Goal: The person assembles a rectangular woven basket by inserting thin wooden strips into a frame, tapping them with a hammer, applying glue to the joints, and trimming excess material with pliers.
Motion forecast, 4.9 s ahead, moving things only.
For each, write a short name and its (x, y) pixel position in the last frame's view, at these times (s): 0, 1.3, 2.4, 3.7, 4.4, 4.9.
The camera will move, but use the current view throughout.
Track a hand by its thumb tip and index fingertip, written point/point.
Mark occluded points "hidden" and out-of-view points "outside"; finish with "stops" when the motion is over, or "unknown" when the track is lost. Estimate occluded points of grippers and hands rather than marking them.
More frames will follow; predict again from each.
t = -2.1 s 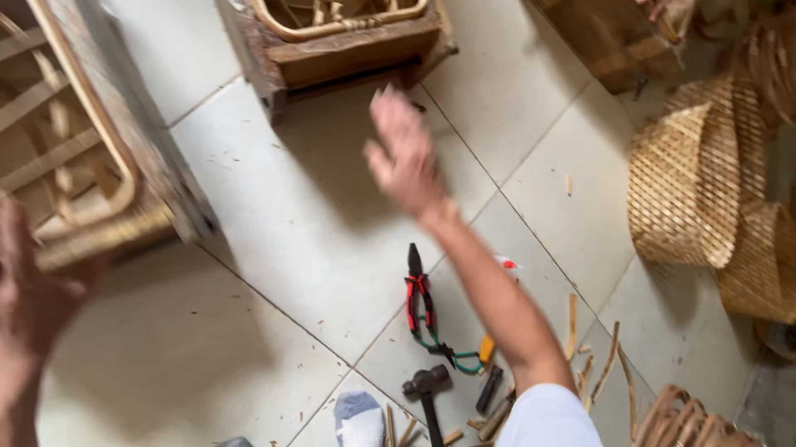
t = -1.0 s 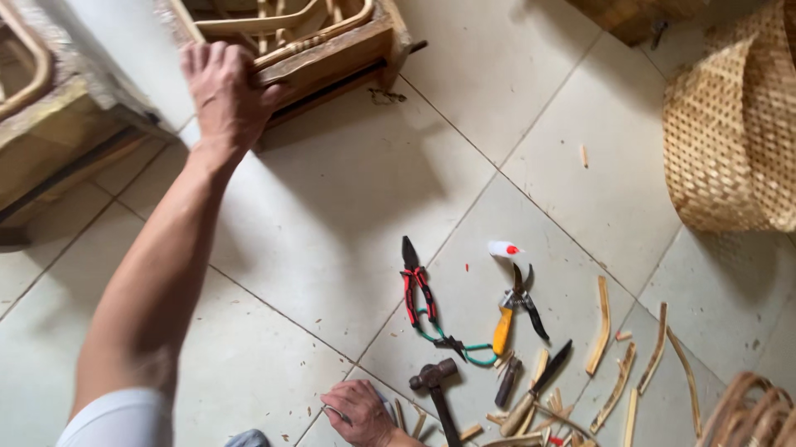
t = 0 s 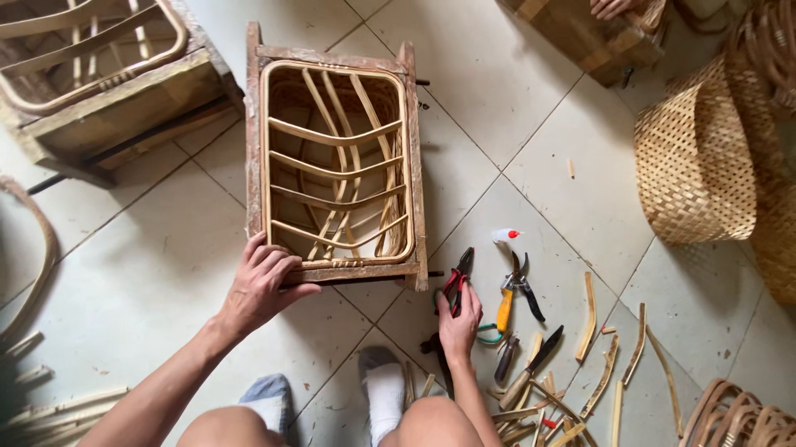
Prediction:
wooden mold frame with woven basket: (336, 168) (362, 214) (368, 203) (329, 229) (356, 221) (351, 211)
red and black pliers: (459, 278) (461, 233) stops
bunch of short bamboo strips: (336, 186) (347, 213) (325, 232) (374, 201) hidden hidden
bunch of long curved bamboo strips: (351, 161) (351, 161) (351, 161) (351, 161) (351, 161) (370, 208)
left hand: (317, 289)/(299, 258) (295, 280)/(268, 234) (291, 280)/(265, 231) (277, 270)/(249, 233) (326, 319)/(339, 286) (298, 247)/(274, 206)
right hand: (439, 293)/(466, 276) (334, 200)/(353, 167) (301, 233)/(311, 238) (371, 233)/(378, 240) (543, 254)/(560, 234) (377, 126)/(392, 133)

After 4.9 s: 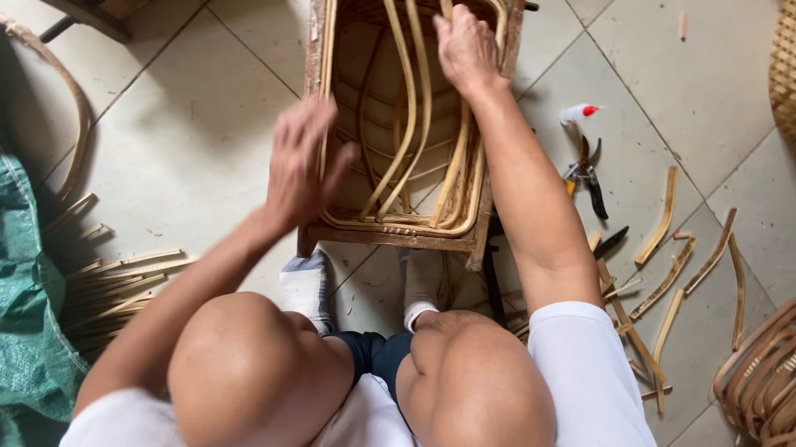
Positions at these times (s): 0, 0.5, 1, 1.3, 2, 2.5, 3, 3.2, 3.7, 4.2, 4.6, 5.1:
wooden mold frame with woven basket: (410, 118) (410, 106) (409, 102) (407, 98) (411, 100) (412, 108) (416, 112) (414, 110) (418, 104) (418, 109) (422, 109) (436, 111)
bunch of long curved bamboo strips: (425, 118) (413, 98) (408, 99) (405, 95) (404, 120) (644, 223) hidden hidden hidden hidden hidden hidden
pair of long bamboo strips: (377, 112) (377, 112) (377, 112) (377, 112) (377, 112) (377, 112) (377, 112) (377, 112) (396, 120) (377, 70) (421, 53) (336, 47)
bunch of short bamboo strips: hidden hidden hidden hidden hidden (367, 127) (367, 127) (367, 127) (367, 127) (367, 127) (367, 127) (396, 112)
left hand: (351, 157)/(328, 108) (331, 65)/(310, 22) (329, 63)/(311, 39) (324, 64)/(312, 34) (336, 60)/(314, 46) (334, 65)/(318, 45) (331, 65)/(313, 40) (332, 66)/(312, 39) (330, 63)/(310, 33) (342, 60)/(314, 30) (416, 129)/(419, 121) (363, 94)/(325, 82)
right hand: (439, 15)/(455, 26) outside (416, 6)/(418, 20) outside (398, 12)/(400, 6) (751, 65)/(750, 67) (572, 181)/(590, 158) (420, 80)/(433, 53) (424, 90)/(431, 62) (382, 78)/(390, 54) outside (400, 98)/(395, 98)

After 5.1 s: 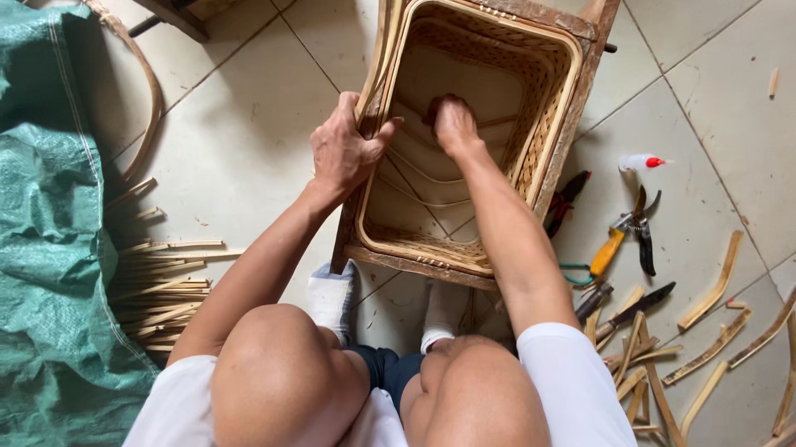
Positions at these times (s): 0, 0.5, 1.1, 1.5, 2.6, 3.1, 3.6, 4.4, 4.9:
wooden mold frame with woven basket: (470, 139) (471, 137) (465, 132) (464, 141) (460, 149) (463, 146) (463, 136) (486, 102) (486, 102)
pair of long bamboo strips: (377, 68) (374, 72) (364, 63) (359, 70) (355, 80) (357, 74) (355, 63) (398, 66) (520, 91)
bunch of short bamboo strips: (433, 130) (432, 101) (415, 124) (408, 144) (399, 172) (410, 175) (463, 124) (436, 89) (512, 122)
left hand: (398, 118)/(362, 103) (393, 110)/(363, 101) (389, 105)/(359, 99) (386, 101)/(357, 96) (386, 109)/(356, 106) (387, 107)/(358, 104) (390, 105)/(358, 100) (433, 179)/(420, 177) (407, 180)/(397, 138)
right hand: (439, 114)/(435, 113) (439, 95)/(441, 107) (432, 129)/(428, 121) (423, 157)/(421, 151) (398, 196)/(412, 186) (404, 184)/(417, 189) (438, 93)/(434, 105) (398, 94)/(384, 95) (482, 113)/(474, 133)

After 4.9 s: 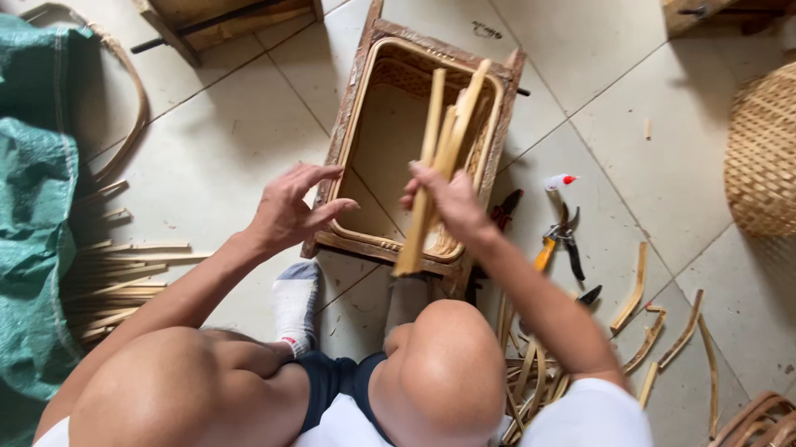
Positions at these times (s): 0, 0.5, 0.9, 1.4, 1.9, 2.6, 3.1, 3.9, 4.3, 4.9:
wooden mold frame with woven basket: (413, 149) (421, 154) (420, 151) (416, 152) (420, 151) (420, 151) (408, 148) (417, 180) (422, 178) (381, 180)
long thin rattan hoop strip: hidden (473, 125) (473, 125) (467, 124) (439, 55) (290, 216) hidden hidden hidden hidden
left hand: (351, 217)/(345, 182) (357, 268)/(362, 234) (353, 265)/(360, 232) (356, 266)/(360, 234) (357, 271)/(359, 217) (216, 139)/(242, 139) (89, 10)/(116, 33) (345, 226)/(309, 177) (339, 209)/(320, 160) (319, 279)/(330, 247)
right hand: (418, 163)/(413, 181) (472, 11)/(479, 1) (353, 105)/(362, 122) (355, 105)/(337, 122) (389, 107)/(367, 107) (448, 133)/(439, 104) (459, 238)/(496, 219) (460, 228)/(473, 217) (459, 234)/(477, 216) (490, 313)/(496, 303)

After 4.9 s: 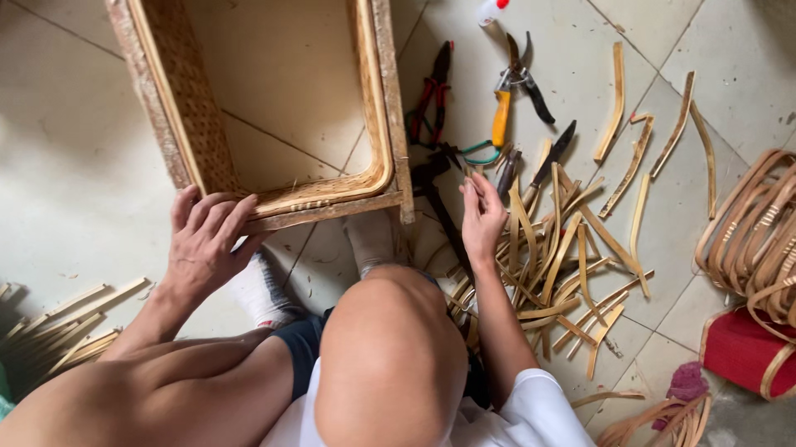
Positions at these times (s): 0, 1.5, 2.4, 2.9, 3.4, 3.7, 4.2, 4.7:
wooden mold frame with woven basket: (274, 87) (267, 87) (260, 85) (274, 96) (264, 102) (253, 113) (255, 115) (307, 94)
green-handled scissors: (466, 154) (461, 161) (588, 171) (562, 173) stops
short dark metal socket wrench: (507, 174) (507, 174) (507, 174) (522, 172) (482, 190) (453, 186) (433, 188) (435, 214)
left hand: (264, 231)/(251, 195) (268, 226)/(256, 194) (272, 215)/(260, 183) (270, 225)/(261, 191) (265, 242)/(223, 194) (241, 254)/(220, 238) (245, 246)/(235, 240) (247, 258)/(236, 253)
right hand: (469, 185)/(474, 171) (472, 172)/(474, 167) (598, 161)/(590, 169) (504, 173)/(522, 163) (464, 202)/(459, 187) (443, 199)/(434, 182) (428, 201)/(418, 193) (425, 220)/(429, 221)

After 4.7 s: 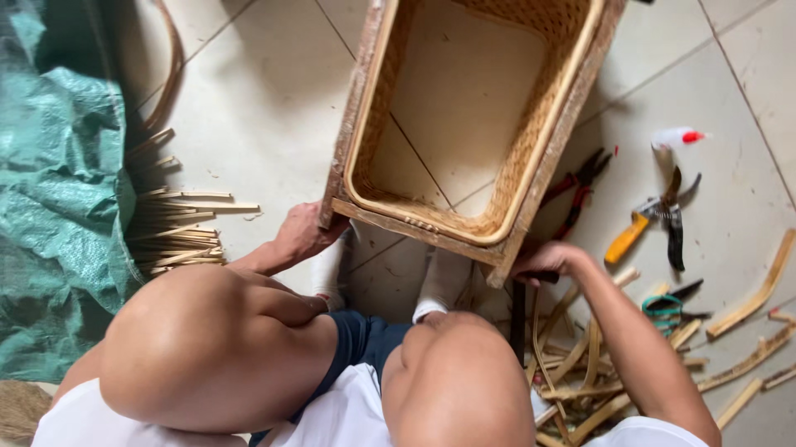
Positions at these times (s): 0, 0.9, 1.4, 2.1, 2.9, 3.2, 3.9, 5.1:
wooden mold frame with woven basket: (466, 112) (458, 102) (477, 85) (459, 79) (452, 88) (454, 93) (466, 130) (501, 114)
short dark metal socket wrench: (537, 274) (532, 244) (546, 236) (537, 232) (664, 179) outside hidden hidden
left hand: (348, 221)/(340, 212) (348, 219)/(335, 211) (352, 222)/(341, 214) (351, 206)/(339, 199) (320, 108)/(306, 114) outside outside outside
right hand: (506, 272)/(509, 274) (499, 266)/(509, 257) (519, 265)/(520, 257) (512, 261)/(513, 255) (655, 184)/(651, 175) (699, 2)/outside outside (642, 5)/(652, 20)

